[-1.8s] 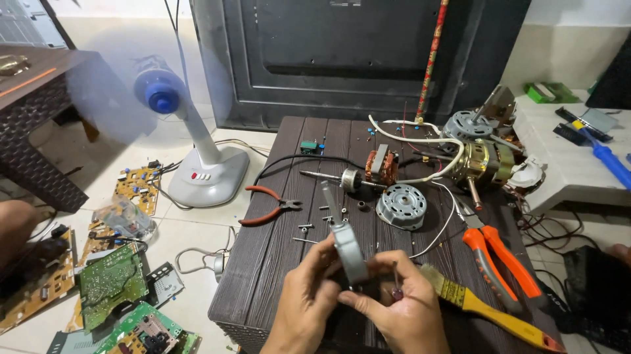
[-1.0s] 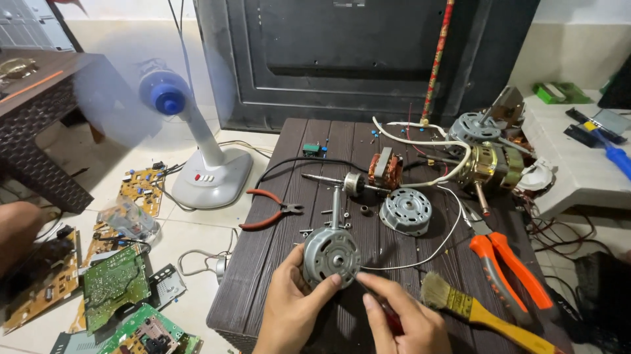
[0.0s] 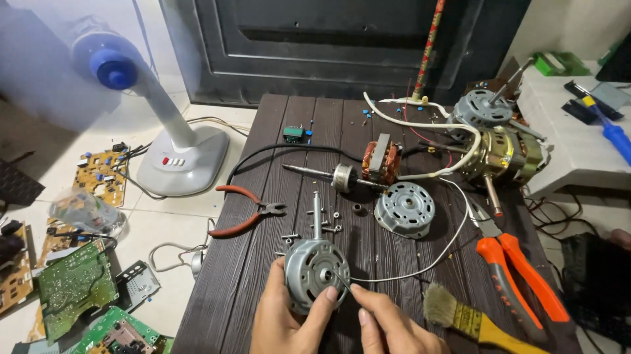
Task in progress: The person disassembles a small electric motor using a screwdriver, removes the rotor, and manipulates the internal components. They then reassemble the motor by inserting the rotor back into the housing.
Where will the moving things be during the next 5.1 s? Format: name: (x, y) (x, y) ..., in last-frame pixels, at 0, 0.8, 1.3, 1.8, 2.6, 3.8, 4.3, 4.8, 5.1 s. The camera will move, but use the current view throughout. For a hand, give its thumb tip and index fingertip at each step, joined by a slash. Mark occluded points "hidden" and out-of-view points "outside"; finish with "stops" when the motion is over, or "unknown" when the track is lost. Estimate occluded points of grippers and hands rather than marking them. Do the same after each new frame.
red-handled screwdriver: (347, 287) (343, 284) (344, 282) (345, 298) hidden hidden hidden (344, 293) (331, 293)
left hand: (335, 287)/(316, 262) (331, 288)/(309, 271) (331, 290)/(308, 269) (337, 292)/(311, 268) (326, 289)/(308, 275) (326, 285)/(312, 268) (323, 286)/(310, 265) (314, 284)/(306, 254) (301, 286)/(305, 266)
right hand: (368, 310)/(354, 287) (358, 307)/(347, 290) (370, 307)/(361, 276) (361, 330)/(354, 297) (317, 294)/(340, 293) (356, 292)/(348, 282) (332, 280)/(345, 267) (355, 301)/(347, 282) (355, 300)/(338, 286)

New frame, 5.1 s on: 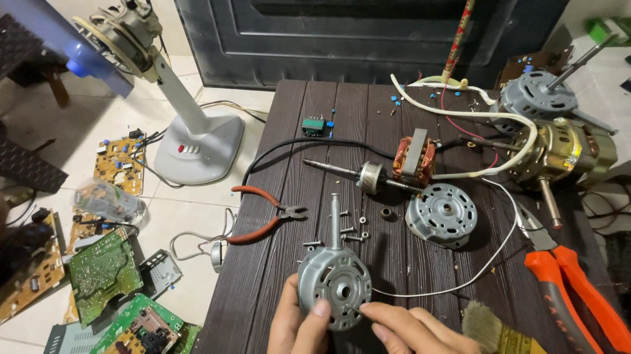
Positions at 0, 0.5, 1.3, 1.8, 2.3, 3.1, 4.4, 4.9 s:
gray motor end housing with side rod: (334, 287) (346, 299) (349, 308) (344, 306) (355, 327) (352, 323) (361, 198) (401, 200)
red-handled screwdriver: (357, 311) (358, 328) (361, 343) (370, 317) (377, 319) (363, 318) (449, 309) (449, 309)
left hand: (324, 302)/(327, 277) (332, 293)/(344, 295) (336, 299)/(343, 308) (323, 296)/(345, 299) (339, 297)/(357, 316) (331, 296)/(357, 301) (349, 194)/(358, 203) (369, 210)/(402, 180)
right hand: (384, 319)/(365, 305) (367, 326)/(406, 342) (363, 338)/outside (381, 321)/(410, 344) (379, 320)/(420, 318) (367, 319)/(410, 324) (382, 276)/(397, 166) (382, 244)/(404, 165)

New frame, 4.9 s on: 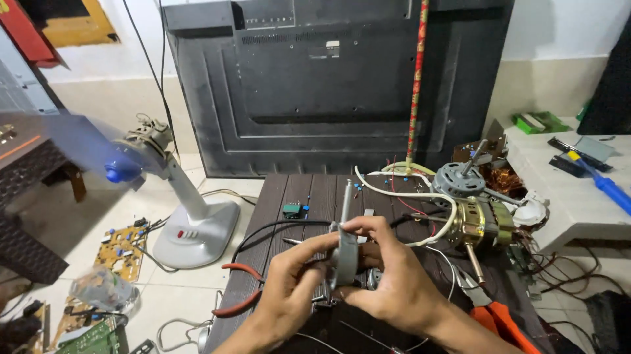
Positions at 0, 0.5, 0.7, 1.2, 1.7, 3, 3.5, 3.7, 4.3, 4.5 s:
gray motor end housing with side rod: (345, 258) (344, 271) (341, 273) (344, 273) (341, 287) (320, 343) outside outside stops
star-shaped metal retaining clip: hidden hidden hidden hidden hidden (318, 339) outside stops
left hand: (322, 267)/(344, 243) (341, 285)/(346, 254) (342, 285)/(346, 258) (343, 286)/(348, 262) (340, 299)/(346, 270) outside/(300, 332) outside outside outside/(308, 346) outside/(304, 350)
right hand: (336, 295)/(344, 232) (351, 308)/(349, 236) (345, 307)/(343, 245) (344, 306)/(347, 247) (345, 323)/(341, 258) outside/(306, 303) outside/(296, 343) outside/(298, 329) (356, 291)/(349, 271) (357, 292)/(350, 276)

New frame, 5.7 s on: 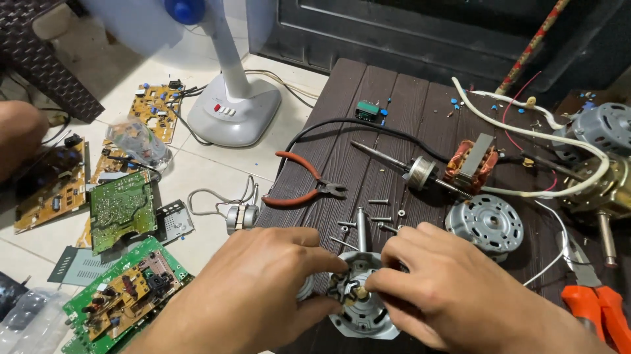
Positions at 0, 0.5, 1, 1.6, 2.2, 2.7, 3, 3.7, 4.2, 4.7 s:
star-shaped metal retaining clip: (343, 288) (341, 287) (341, 283) (339, 283) (343, 292) (349, 286) (350, 285) (353, 286) (351, 282) (347, 271)
left hand: (335, 308)/(338, 276) (334, 307)/(333, 281) (334, 305)/(335, 277) (330, 307)/(336, 272) (338, 311)/(337, 283) (342, 304)/(345, 276) (343, 302)/(346, 274) (347, 304)/(350, 274) (345, 302)/(349, 267) (344, 287)/(347, 256)
right hand: (386, 304)/(377, 288) (370, 302)/(381, 294) (366, 286)/(381, 283) (367, 309)/(363, 296) (380, 285)/(371, 277) (372, 291)/(377, 280) (373, 288)/(377, 283) (374, 291)/(373, 281) (376, 285)/(372, 280) (354, 321)/(348, 303)

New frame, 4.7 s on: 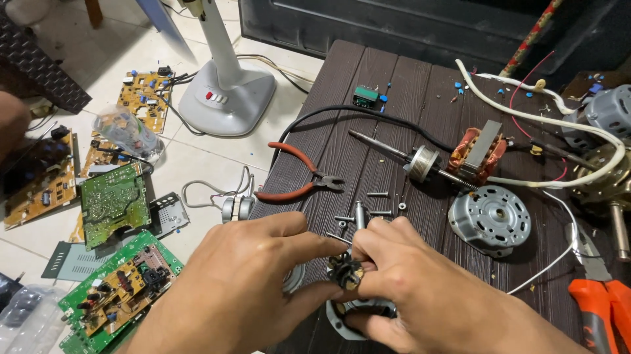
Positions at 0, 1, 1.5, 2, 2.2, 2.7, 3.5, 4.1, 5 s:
right hand: (352, 321)/(345, 303) (363, 297)/(360, 292) (361, 303)/(365, 299) (381, 305)/(365, 305) (362, 312)/(367, 296) (366, 307)/(365, 303) (343, 306)/(371, 291) (341, 290)/(358, 281) (352, 294)/(368, 285)

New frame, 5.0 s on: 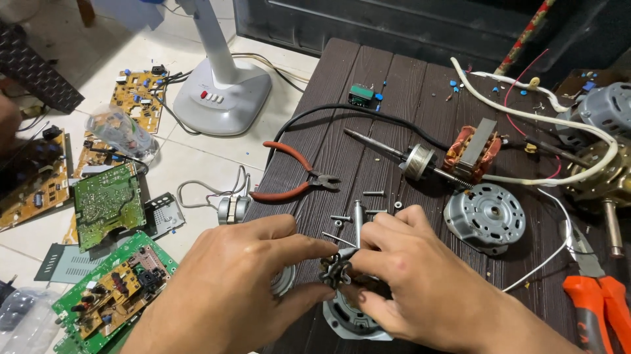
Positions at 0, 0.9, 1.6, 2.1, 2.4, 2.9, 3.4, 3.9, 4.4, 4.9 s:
star-shaped metal retaining clip: (335, 270) (333, 272) (334, 272) (329, 272) (327, 272) (328, 274) (360, 292) stops
small round metal bearing cover: (283, 281) (280, 281) (282, 282) (279, 282) (278, 283) (280, 284) (322, 297) hidden hidden hidden
left hand: (331, 291)/(334, 253) (331, 294)/(334, 253) (330, 294)/(333, 255) (328, 294)/(333, 254) (328, 295)/(333, 254) (329, 297)/(334, 255) (353, 313)/(356, 279) (356, 311)/(350, 282) (353, 305)/(355, 283) (353, 306)/(365, 283)
right hand: (348, 293)/(364, 285) (358, 312)/(370, 303) (358, 311)/(369, 307) (364, 311)/(368, 298) (366, 313)/(363, 299) (370, 307)/(363, 284) (398, 291)/(382, 280) (384, 304)/(382, 287) (380, 305)/(381, 293) (377, 293)/(374, 287)

